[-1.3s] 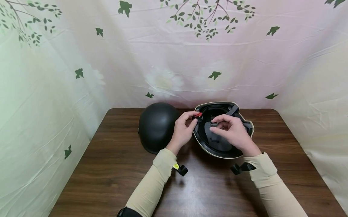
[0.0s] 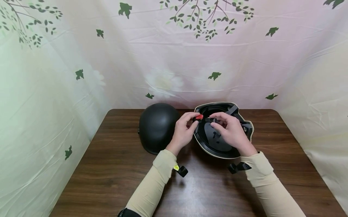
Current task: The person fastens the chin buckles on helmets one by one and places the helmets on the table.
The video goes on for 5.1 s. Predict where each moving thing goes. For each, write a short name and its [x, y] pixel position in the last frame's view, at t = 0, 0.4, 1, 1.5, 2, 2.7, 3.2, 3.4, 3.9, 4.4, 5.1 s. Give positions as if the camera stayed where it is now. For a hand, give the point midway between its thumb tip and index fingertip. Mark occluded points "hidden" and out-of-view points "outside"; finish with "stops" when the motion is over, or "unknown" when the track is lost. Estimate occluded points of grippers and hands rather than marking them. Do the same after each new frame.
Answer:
left hand: [202, 118] [204, 119] [204, 120] [204, 121] [203, 119] [205, 121] [207, 121] [208, 121] [207, 122] [207, 124] [205, 133]
right hand: [214, 121] [213, 120] [214, 121] [214, 121] [215, 120] [215, 122] [214, 122] [213, 124] [215, 123] [217, 125] [230, 122]

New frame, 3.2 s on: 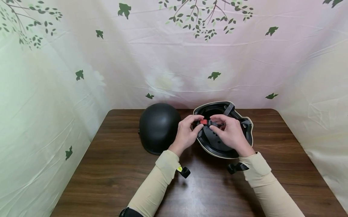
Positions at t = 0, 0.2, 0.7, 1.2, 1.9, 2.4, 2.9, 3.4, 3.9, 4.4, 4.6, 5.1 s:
left hand: [207, 121] [207, 121] [207, 122] [206, 123] [205, 133] [202, 133] [200, 132] [201, 131] [199, 132] [200, 135] [201, 136] [203, 137]
right hand: [214, 122] [213, 124] [215, 123] [217, 125] [230, 122] [243, 121] stops

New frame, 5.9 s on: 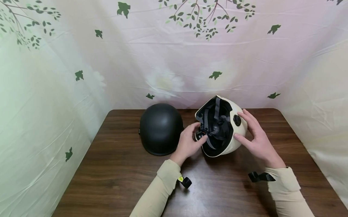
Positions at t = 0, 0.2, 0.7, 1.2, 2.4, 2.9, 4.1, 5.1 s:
left hand: [207, 130] [216, 124] [237, 125] [236, 125] [215, 121] [207, 119] [202, 122] [204, 127]

